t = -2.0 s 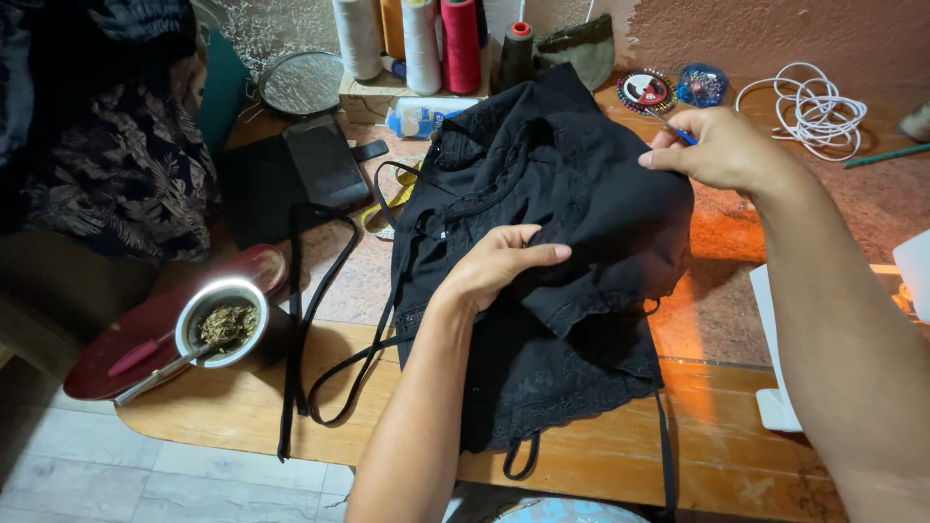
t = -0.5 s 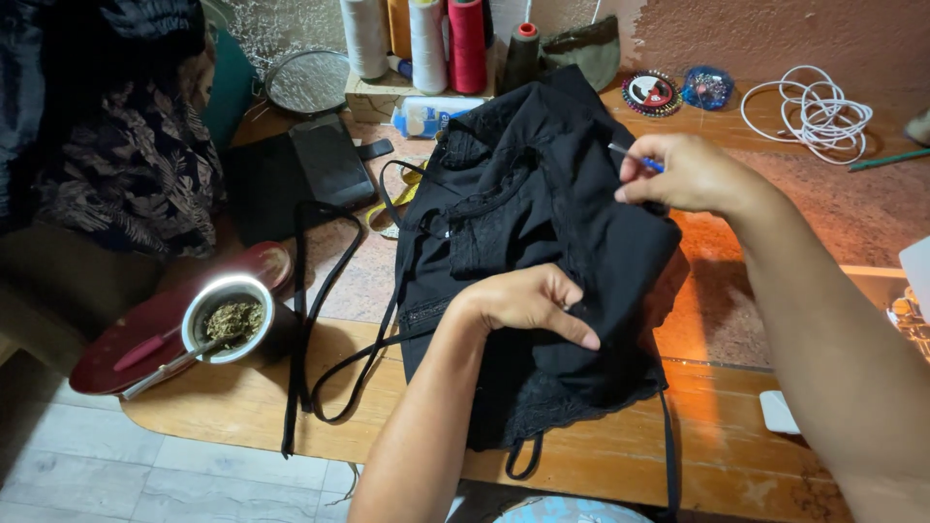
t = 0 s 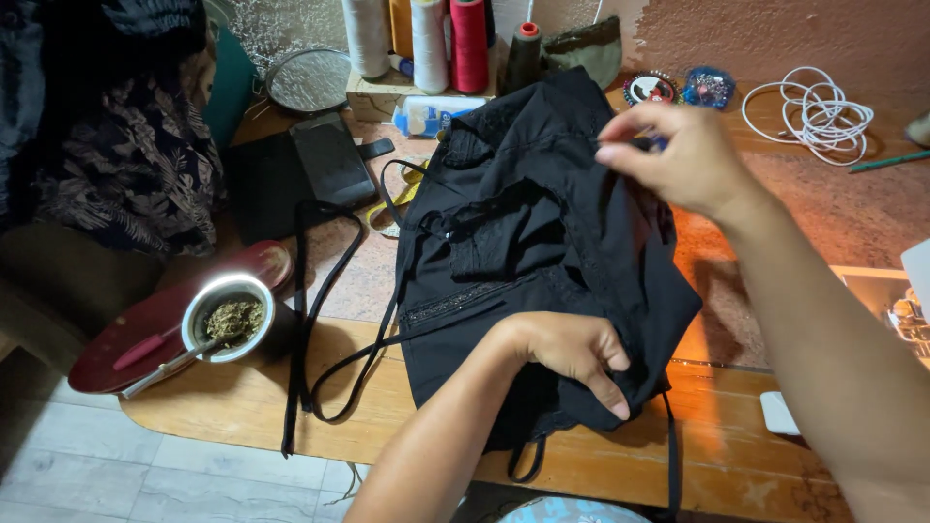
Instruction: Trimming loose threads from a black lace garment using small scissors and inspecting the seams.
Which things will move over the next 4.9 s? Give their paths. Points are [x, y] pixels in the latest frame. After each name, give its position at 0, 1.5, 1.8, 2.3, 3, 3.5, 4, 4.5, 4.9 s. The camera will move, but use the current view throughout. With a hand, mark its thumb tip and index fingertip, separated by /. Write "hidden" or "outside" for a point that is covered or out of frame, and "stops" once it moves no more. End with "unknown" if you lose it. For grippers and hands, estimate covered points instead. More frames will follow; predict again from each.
small blue-handled scissors: [651, 142] [662, 156] [667, 154] [675, 149] stops
left hand: [623, 416]/[587, 367] [576, 259]/[575, 256] [595, 285]/[579, 262] [580, 279]/[585, 250] [579, 269]/[583, 249] stops
right hand: [603, 157]/[605, 142] [629, 201]/[664, 182] [631, 198]/[665, 179] stops

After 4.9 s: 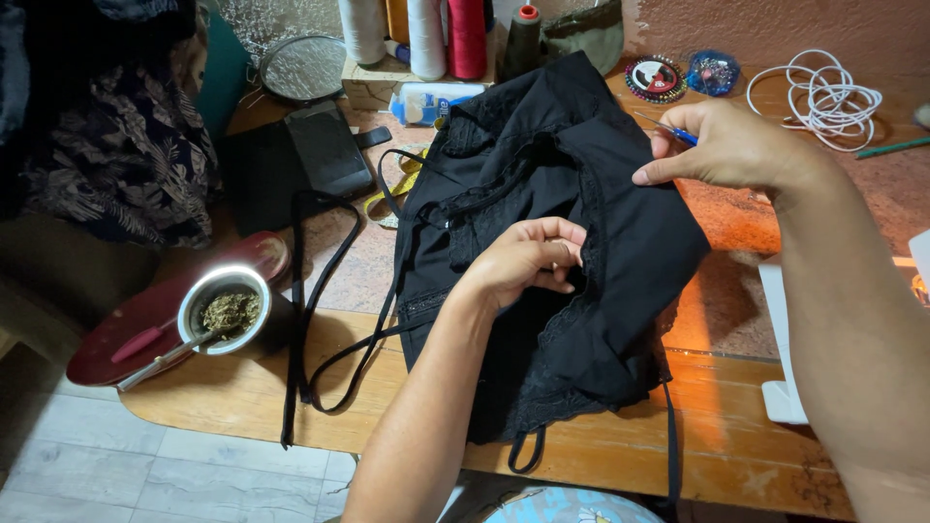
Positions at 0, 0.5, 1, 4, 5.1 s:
black lace garment: [552, 247] [552, 246] [557, 251] [578, 223] [542, 272]
small blue-handled scissors: [676, 132] [676, 132] [721, 99] hidden [567, 134]
left hand: [577, 256]/[584, 244] [577, 255]/[585, 244] [592, 251]/[597, 232] outside [507, 157]/[481, 143]
right hand: [636, 180]/[670, 161] [636, 179]/[670, 160] [642, 136]/[678, 130] unknown

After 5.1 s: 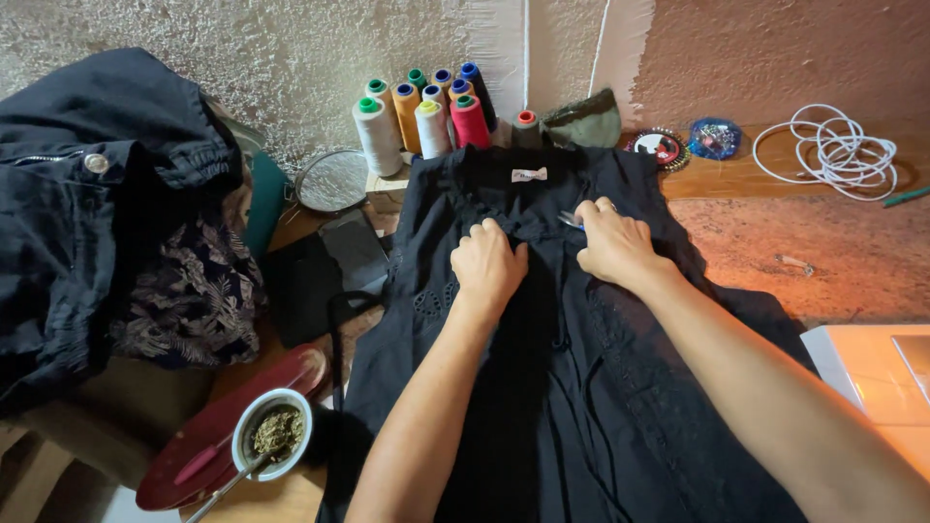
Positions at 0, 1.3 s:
small blue-handled scissors: [574, 222] [553, 244]
left hand: [520, 248]/[494, 238] [547, 279]/[534, 247]
right hand: [587, 250]/[581, 224] [559, 248]/[553, 238]

